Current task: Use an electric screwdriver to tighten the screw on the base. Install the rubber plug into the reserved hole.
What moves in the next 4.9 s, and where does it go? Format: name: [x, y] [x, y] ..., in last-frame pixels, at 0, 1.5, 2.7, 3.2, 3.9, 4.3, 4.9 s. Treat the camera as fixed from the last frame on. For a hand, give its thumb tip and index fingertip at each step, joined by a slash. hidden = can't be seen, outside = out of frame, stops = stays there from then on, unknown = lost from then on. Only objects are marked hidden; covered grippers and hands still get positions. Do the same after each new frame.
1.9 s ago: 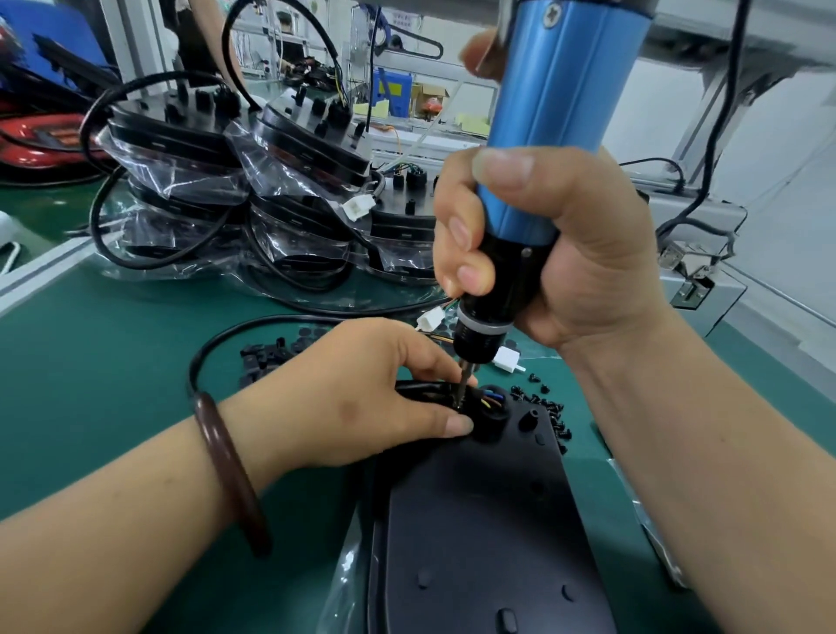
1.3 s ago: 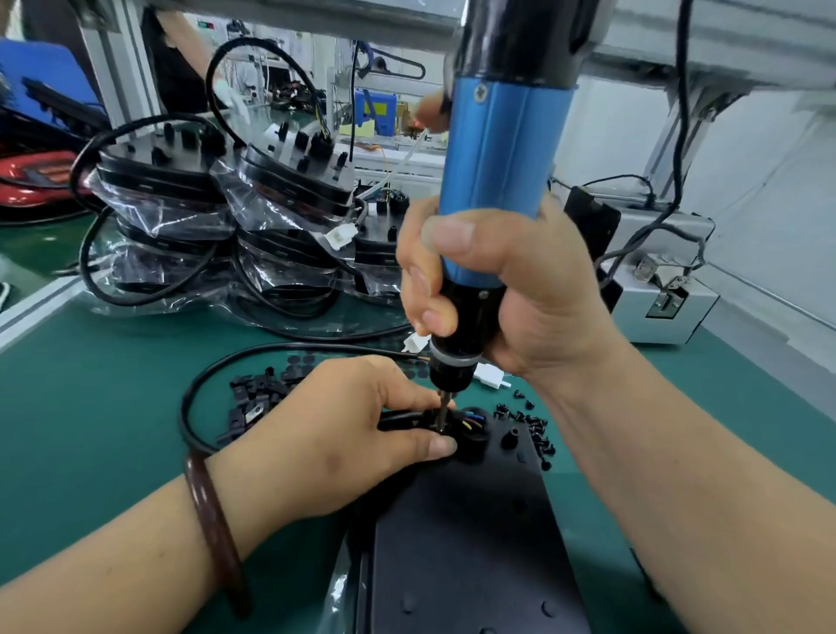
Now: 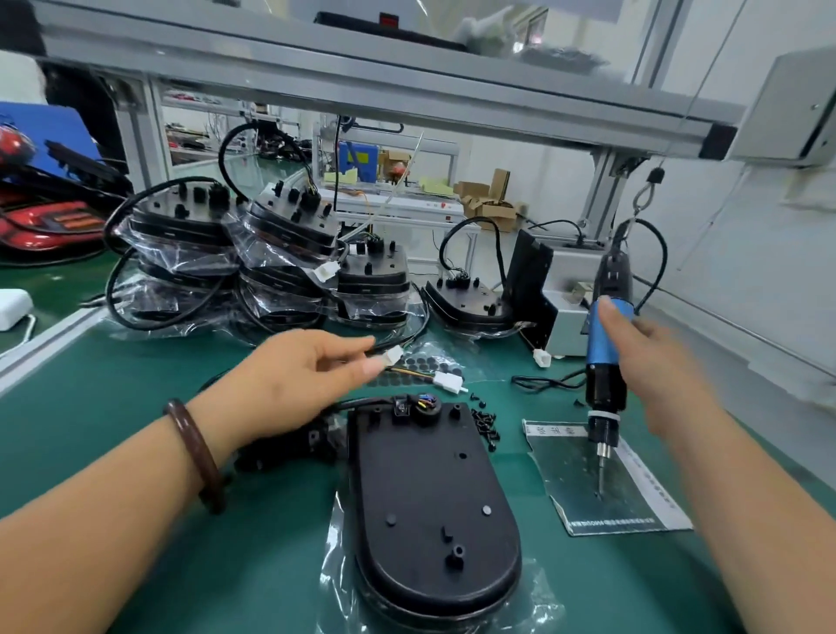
blue electric screwdriver: [607, 340] [643, 349] stops
clear sheet of black rubber dots: [411, 369] [338, 374] [384, 376] [376, 378] [375, 375] [377, 371] [390, 372]
left hand: [387, 366]/[387, 344] [304, 349]/[308, 350] [340, 350]/[349, 329] [346, 331]/[346, 345] [340, 333]/[348, 339] [345, 336]/[353, 322] [355, 335]/[364, 320]
right hand: [597, 298]/[597, 338] [373, 383]/[387, 367] [339, 350]/[338, 347] [347, 340]/[341, 346] [346, 345]/[348, 338] [349, 348]/[350, 347] [351, 346]/[360, 339]

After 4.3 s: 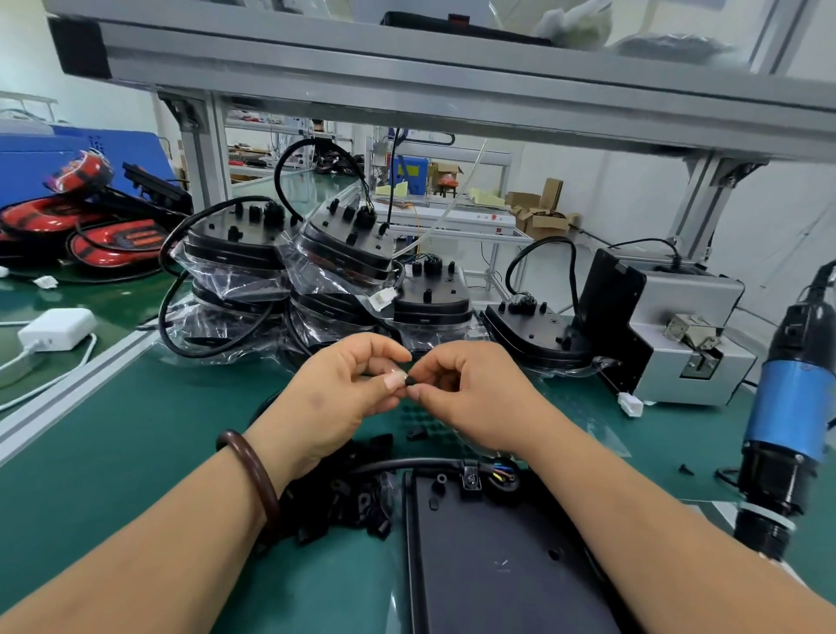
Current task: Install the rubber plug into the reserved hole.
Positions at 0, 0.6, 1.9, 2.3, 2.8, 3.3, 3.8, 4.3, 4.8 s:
clear sheet of black rubber dots: [438, 421] [456, 423] [456, 418] [457, 420] [453, 422] [448, 410] [496, 524] stops
small black rubber plug: hidden hidden hidden hidden hidden hidden [459, 379] [539, 470] [578, 546]
left hand: [401, 376]/[411, 361] [412, 376]/[424, 360] [409, 366]/[414, 358] [410, 367]/[415, 358] [406, 368]/[413, 358] [389, 377]/[394, 373] [438, 377]/[456, 381] [528, 466]/[540, 492] [566, 528]/[577, 560]
right hand: [405, 390]/[406, 390] [407, 388]/[419, 381] [398, 387]/[407, 357] [401, 382]/[415, 363] [400, 376]/[417, 379] [420, 355]/[429, 368] [460, 370]/[472, 388] [536, 447]/[558, 498] [576, 527]/[580, 565]

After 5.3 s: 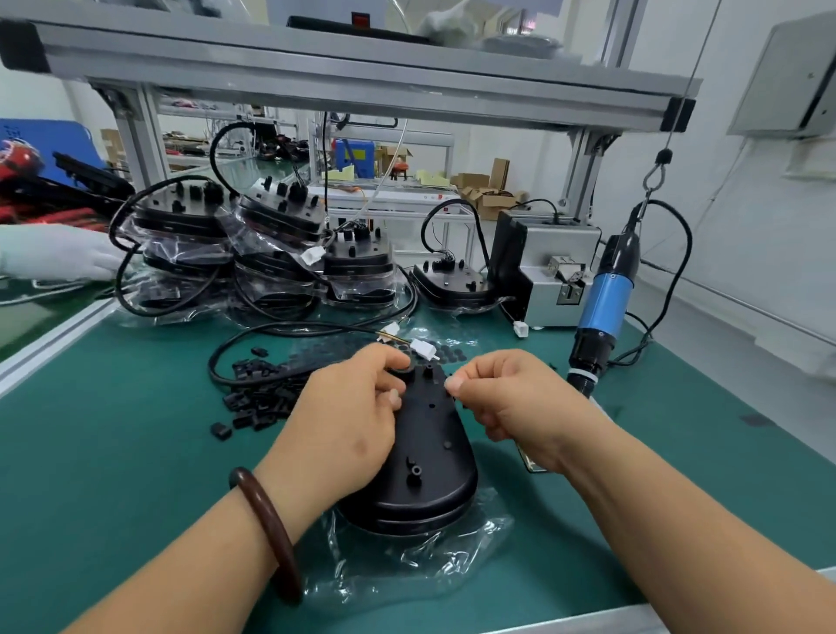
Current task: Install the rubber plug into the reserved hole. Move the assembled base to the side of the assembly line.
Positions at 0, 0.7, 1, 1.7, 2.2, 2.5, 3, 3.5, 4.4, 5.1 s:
black plastic base with cable: [418, 447] [418, 447] [418, 447] [418, 447] [418, 447] [418, 447] [418, 447] [418, 447] [426, 462] [411, 446]
small black rubber plug: [447, 386] [434, 399] [432, 399] hidden hidden hidden hidden hidden hidden hidden
left hand: [387, 386]/[411, 357] [389, 391]/[392, 379] [389, 389]/[395, 379] [420, 398]/[418, 401] [429, 404]/[435, 397] [339, 328]/[351, 326] [282, 253]/[270, 220] [360, 111]/[371, 124] [358, 346]/[370, 377] [371, 419]/[298, 396]
right hand: [445, 385]/[457, 394] [435, 398]/[444, 407] [432, 398]/[442, 405] [444, 359]/[449, 398] [466, 333]/[464, 358] [416, 329]/[429, 342] [391, 272]/[399, 285] [448, 193]/[471, 171] [507, 406]/[488, 370] [467, 407]/[452, 392]

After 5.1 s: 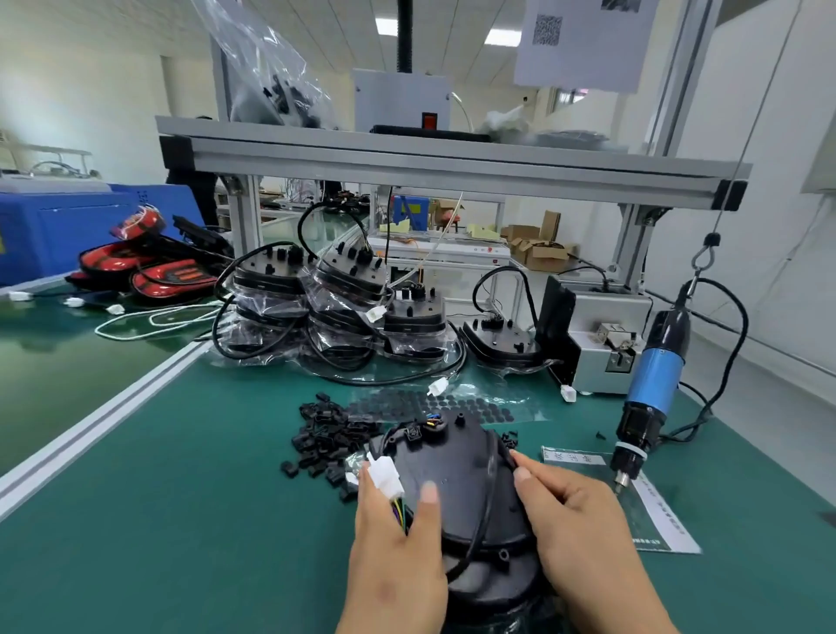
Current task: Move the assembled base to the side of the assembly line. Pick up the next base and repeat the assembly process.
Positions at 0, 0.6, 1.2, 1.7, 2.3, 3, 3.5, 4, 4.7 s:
black plastic base with cable: [455, 503] [347, 407] hidden hidden hidden outside hidden hidden hidden
black plastic base with cable: [351, 275] [351, 275] [351, 275] [351, 275] [351, 275] [351, 275] [360, 279] [386, 274] [434, 469]
left hand: [425, 474]/[361, 445] [299, 404]/[254, 370] unknown
right hand: [512, 471]/[498, 455] [515, 397]/[484, 422] unknown

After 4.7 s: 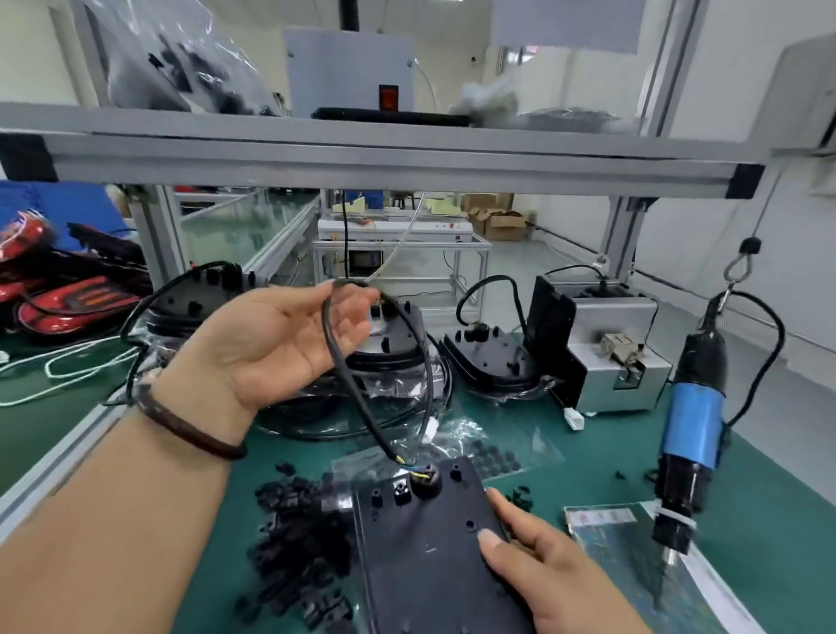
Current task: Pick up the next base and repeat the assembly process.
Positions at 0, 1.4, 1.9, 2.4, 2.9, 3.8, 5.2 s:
black plastic base with cable: [438, 562] [464, 630] stops
left hand: [332, 287]/[366, 290] [409, 257]/[407, 220] [360, 264]/[368, 278] [459, 245]/[431, 254] [469, 383]/[477, 345] [449, 470]/[439, 465] [448, 489]/[437, 479]
right hand: [478, 524]/[482, 474] [505, 229]/[492, 238] [550, 292]/[547, 303] [530, 219]/[535, 228] [573, 291]/[561, 293] [447, 503]/[452, 483] [450, 496]/[453, 470]

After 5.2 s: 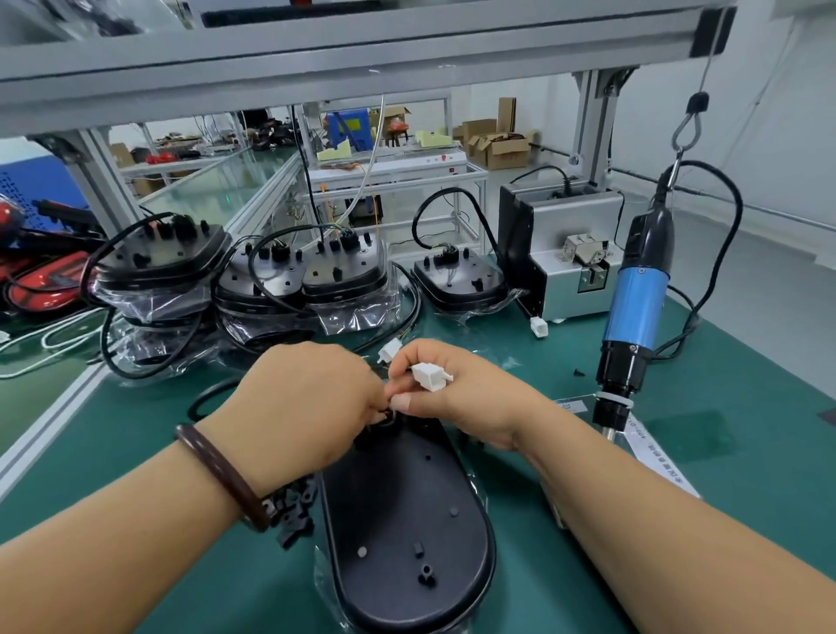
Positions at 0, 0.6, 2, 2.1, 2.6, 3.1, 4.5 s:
small black cable clamp: hidden hidden hidden hidden [319, 380] [318, 359] [337, 358]
left hand: [386, 396]/[381, 391] [348, 422]/[367, 416] [343, 440]/[355, 426] [343, 439]/[355, 427] [345, 435]/[352, 432] [327, 372]/[316, 353] [338, 373]/[331, 368]
right hand: [394, 405]/[392, 380] [489, 281]/[444, 326] [281, 423]/[278, 418] [285, 420]/[280, 421] [310, 374]/[311, 370] [317, 353]/[320, 351] [349, 359]/[341, 350]

